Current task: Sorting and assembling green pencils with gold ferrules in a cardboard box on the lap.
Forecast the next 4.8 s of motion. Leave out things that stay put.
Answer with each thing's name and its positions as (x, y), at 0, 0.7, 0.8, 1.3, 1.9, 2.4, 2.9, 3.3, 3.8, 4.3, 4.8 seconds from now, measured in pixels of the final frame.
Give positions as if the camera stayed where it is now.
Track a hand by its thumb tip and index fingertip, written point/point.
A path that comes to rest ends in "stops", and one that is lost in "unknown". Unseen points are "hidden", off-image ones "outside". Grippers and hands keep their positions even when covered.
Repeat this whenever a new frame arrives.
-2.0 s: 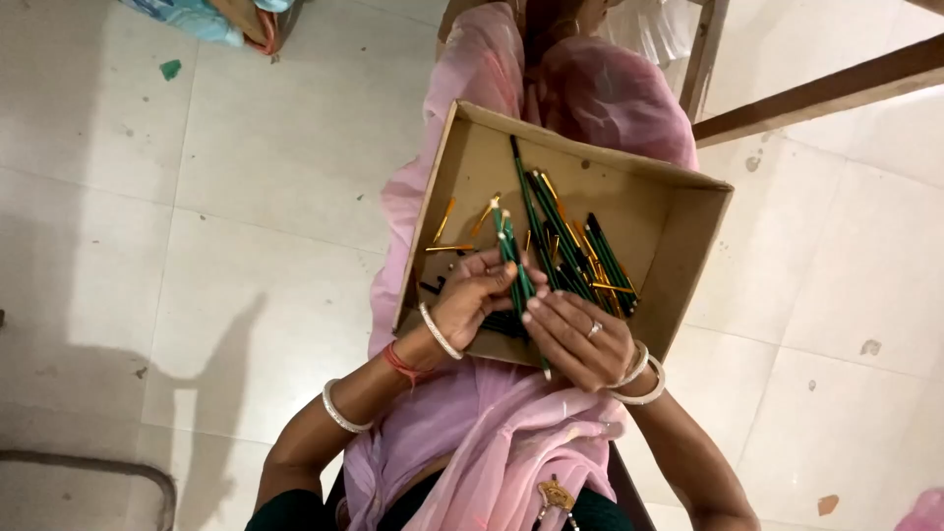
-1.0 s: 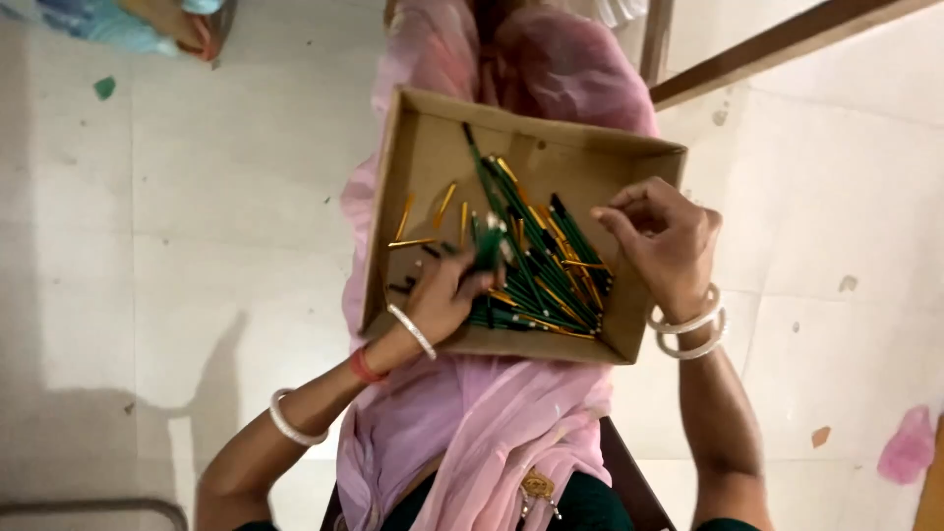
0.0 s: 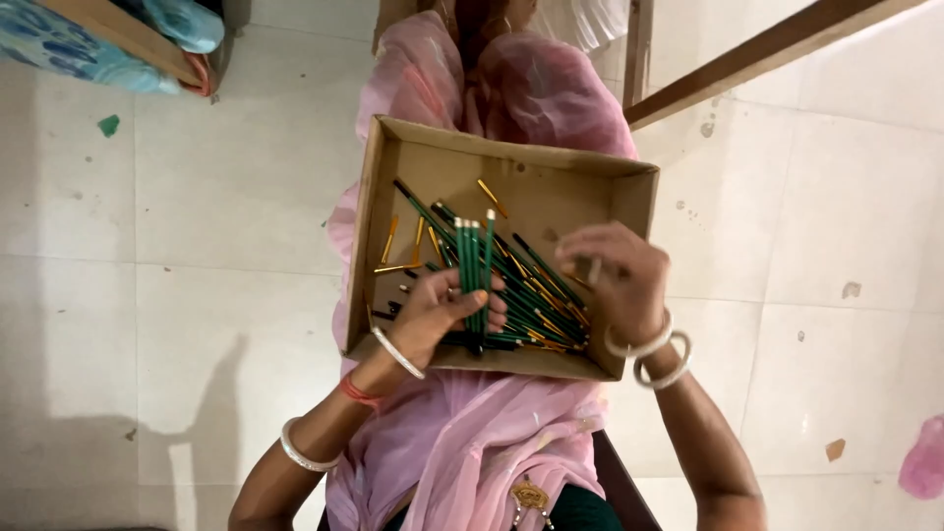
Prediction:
bundle of green pencils: (474, 280) (455, 276) (463, 283) (460, 282) (442, 253) (471, 275) (467, 273) (461, 274) (477, 296) (419, 268) (431, 271)
green pencil: hidden (541, 272) (544, 271) (487, 297) hidden hidden hidden hidden hidden hidden hidden
green pencil: hidden hidden hidden hidden hidden hidden (552, 250) (551, 265) (494, 299) hidden hidden
left hand: (484, 294)/(496, 287) (469, 281)/(483, 277) (479, 287)/(490, 286) (475, 280)/(490, 278) (463, 264)/(478, 254) (484, 280)/(496, 271) (480, 275)/(494, 267) (474, 276)/(488, 260) (484, 288)/(499, 291) (430, 266)/(440, 257) (445, 276)/(458, 274)
right hand: (570, 261)/(563, 260) (563, 252)/(558, 237) (544, 264)/(542, 252) (509, 340)/(493, 332) (537, 268)/(537, 253) (541, 278)/(552, 265) (560, 271)/(575, 273) (555, 278)/(562, 272) (496, 320)/(478, 310) (484, 225)/(472, 212) (497, 256)/(510, 251)

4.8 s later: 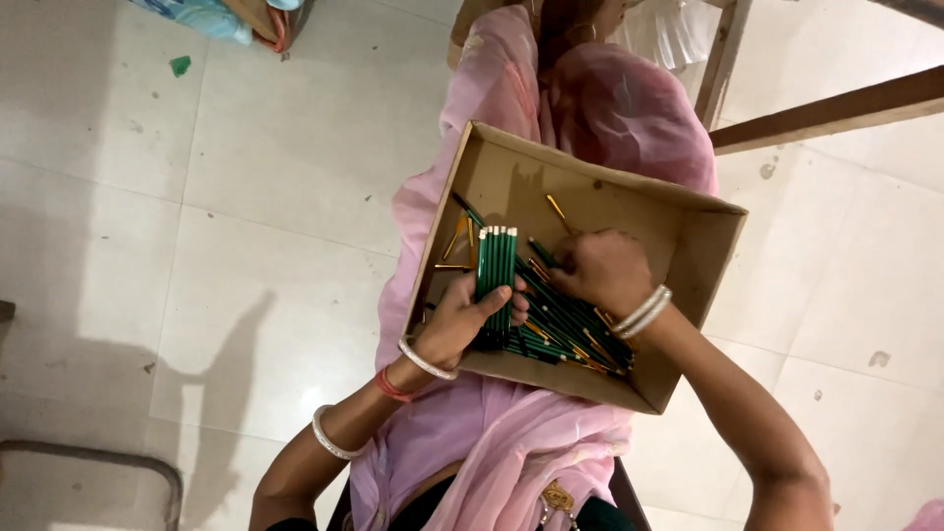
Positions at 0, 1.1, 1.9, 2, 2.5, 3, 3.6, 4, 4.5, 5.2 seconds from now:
bundle of green pencils: (494, 280) (489, 271) (505, 291) (508, 296) (504, 282) (508, 297) (500, 287) (510, 300) (509, 295) (492, 274)
green pencil: (552, 261) (504, 247) hidden hidden hidden hidden hidden hidden hidden hidden
green pencil: hidden hidden (526, 285) (534, 292) (553, 296) (522, 298) (516, 280) (519, 288) (518, 286) hidden
green pencil: hidden hidden hidden hidden hidden (560, 269) (608, 279) (535, 307) hidden hidden
gold ferrule brush tip: hidden hidden hidden hidden hidden hidden hidden hidden (524, 332) (524, 312)
left hand: (508, 288)/(520, 288) (512, 279)/(518, 269) (525, 299)/(532, 289) (529, 306)/(534, 296) (524, 294)/(527, 279) (527, 303)/(534, 292) (524, 294)/(530, 281) (521, 295)/(527, 291) (524, 290)/(529, 290) (516, 280)/(521, 264)
right hand: (558, 276)/(571, 273) (524, 303)/(536, 291) (585, 288)/(574, 264) (573, 292)/(549, 272) (548, 296)/(553, 279) (564, 286)/(575, 269) (592, 289)/(598, 271) (547, 336)/(532, 317) (558, 320)/(541, 304) (536, 343)/(539, 335)

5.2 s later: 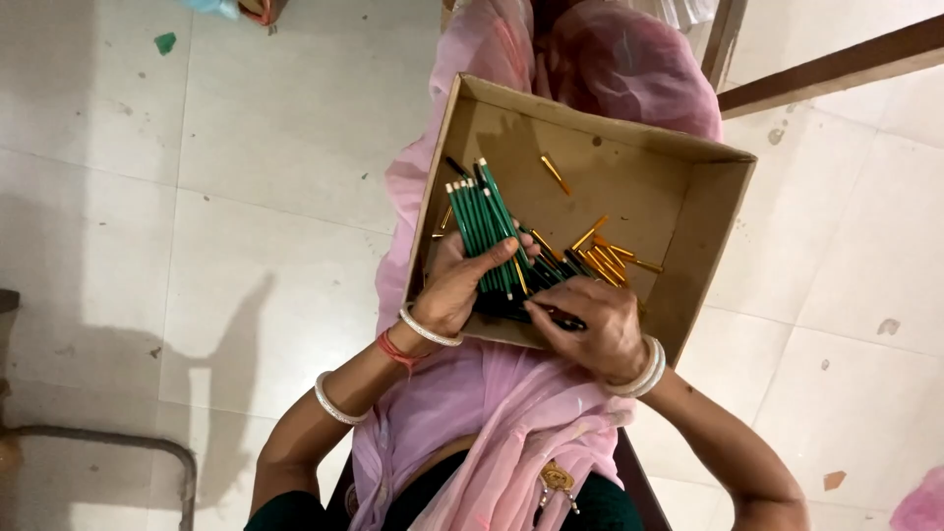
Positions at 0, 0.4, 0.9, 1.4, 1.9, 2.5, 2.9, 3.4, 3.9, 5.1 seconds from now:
bundle of green pencils: (487, 239) (480, 237) (476, 239) (498, 236) (506, 256) (502, 253) (488, 248) (504, 244) (483, 216) (470, 220)
gold ferrule brush tip: (521, 276) (522, 263) (533, 257) hidden hidden hidden hidden hidden hidden hidden
small bunch of green pencils: hidden hidden hidden hidden (566, 222) (551, 328) (601, 384) (611, 215) (590, 195) hidden
left hand: (511, 243)/(516, 228) (507, 243)/(503, 226) (507, 240)/(501, 226) (522, 248)/(525, 231) (529, 257)/(542, 247) (523, 249)/(538, 247) (505, 238)/(518, 238) (524, 243)/(543, 243) (506, 226)/(517, 233) (491, 207)/(501, 207)
right hand: (533, 306)/(536, 297) (531, 286)/(534, 275) (553, 262)/(542, 273) (583, 260)/(598, 228) (557, 229)/(543, 231) (537, 332)/(515, 298) (570, 385)/(555, 351) (576, 196)/(562, 213) (562, 180)/(539, 159) (605, 245)/(597, 232)

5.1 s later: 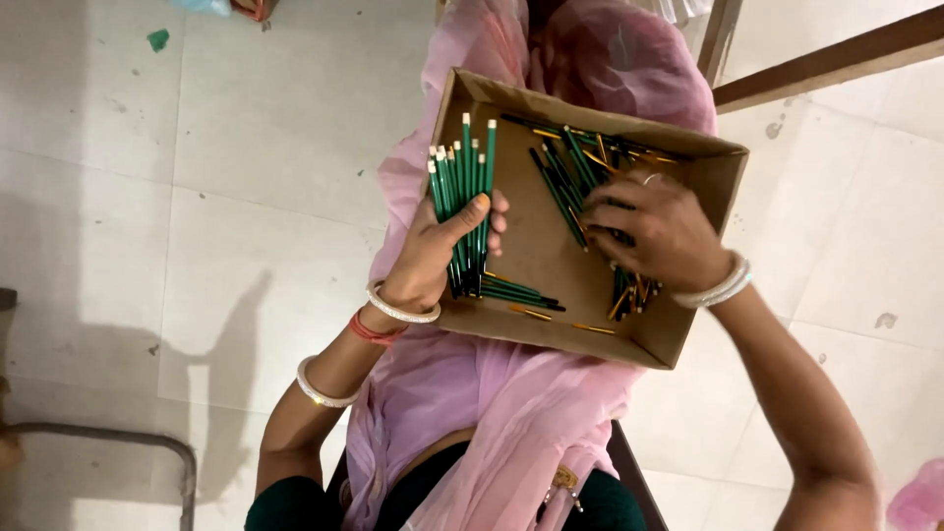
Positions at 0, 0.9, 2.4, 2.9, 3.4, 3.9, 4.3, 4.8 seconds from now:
bundle of green pencils: (463, 211) (480, 234) (477, 233) (474, 235) (487, 246) (472, 237) (478, 239) (501, 258)
green pencil: hidden (554, 252) (554, 241) (551, 245) (511, 246) hidden hidden hidden
green pencil: hidden hidden hidden hidden hidden (525, 196) (567, 205) (532, 251)
left hand: (484, 198)/(495, 198) (501, 225)/(514, 208) (504, 231)/(510, 215) (505, 234)/(504, 223) (513, 241)/(508, 230) (493, 230)/(500, 217) (501, 235)/(505, 216) (514, 250)/(521, 248)
right hand: (600, 238)/(592, 224) (579, 257)/(572, 247) (571, 255)/(574, 235) (549, 262)/(555, 248) (522, 255)/(531, 237) (528, 207)/(537, 188) (578, 225)/(590, 207) (535, 277)/(522, 262)

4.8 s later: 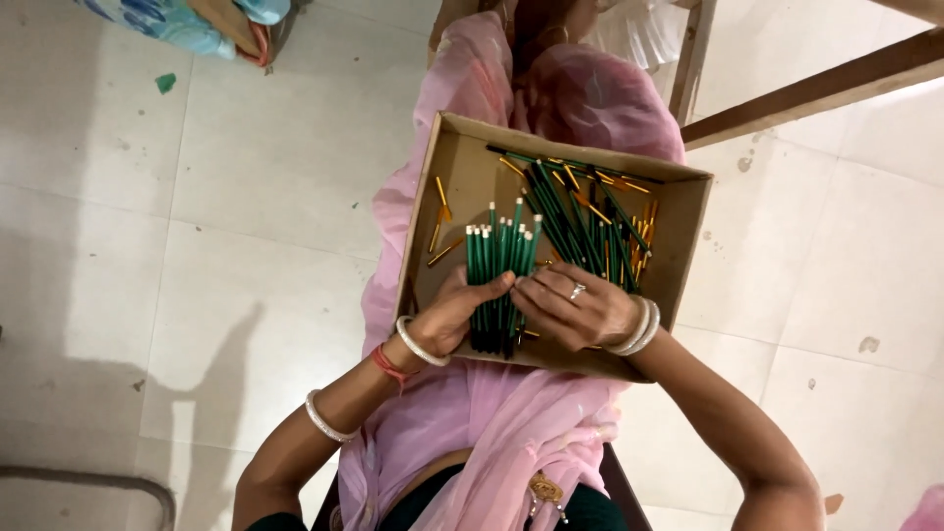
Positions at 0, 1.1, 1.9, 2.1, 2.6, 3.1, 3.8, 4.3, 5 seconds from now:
bundle of green pencils: (497, 285) (486, 275) (477, 268) (478, 269) (492, 283) (486, 277) (492, 280) (481, 270) (481, 272)
green pencil: hidden hidden (553, 275) (554, 273) (522, 287) hidden hidden hidden hidden
green pencil: hidden hidden hidden hidden hidden (612, 222) (529, 270) hidden hidden
left hand: (509, 277)/(516, 275) (511, 278)/(511, 262) (502, 270)/(501, 257) (504, 270)/(502, 256) (516, 282)/(520, 267) (514, 287)/(516, 267) (518, 280)/(520, 271) (505, 274)/(508, 261) (502, 269)/(508, 258)
right hand: (529, 301)/(517, 287) (582, 247)/(580, 233) (548, 272)/(548, 252) (556, 288)/(571, 276) (536, 310)/(523, 293) (606, 227)/(619, 207) (531, 309)/(539, 297) (623, 255)/(627, 249) (592, 252)/(586, 245)

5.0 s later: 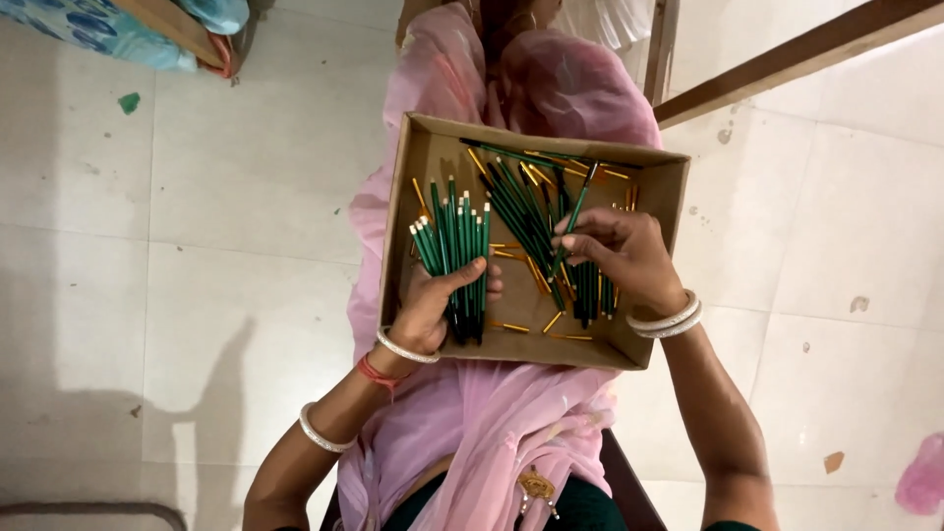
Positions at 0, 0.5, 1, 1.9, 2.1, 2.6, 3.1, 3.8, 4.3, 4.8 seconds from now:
bundle of green pencils: (459, 268) (472, 274) (466, 272) (468, 259) (471, 265) (470, 266) (469, 265) (473, 270) (470, 271) (480, 278)
green pencil: (572, 221) (498, 278) hidden hidden hidden hidden hidden hidden hidden hidden
green pencil: hidden hidden hidden hidden hidden (574, 236) (543, 252) (500, 272) hidden hidden
green pencil: hidden hidden hidden hidden hidden hidden hidden hidden (574, 229) (509, 283)
left hand: (479, 263)/(486, 251) (491, 275)/(491, 259) (493, 278)/(493, 263) (494, 274)/(499, 248) (494, 268)/(501, 256) (496, 274)/(497, 257) (494, 273)/(496, 254) (501, 282)/(505, 258) (496, 274)/(501, 260) (500, 286)/(502, 268)
right hand: (568, 239)/(562, 232) (511, 302)/(502, 279) (580, 228)/(583, 214) (590, 283)/(617, 290) (573, 282)/(597, 280) (561, 244)/(575, 232) (546, 257)/(548, 238) (566, 222)/(570, 219) (575, 234)/(584, 225) (519, 308)/(511, 296)

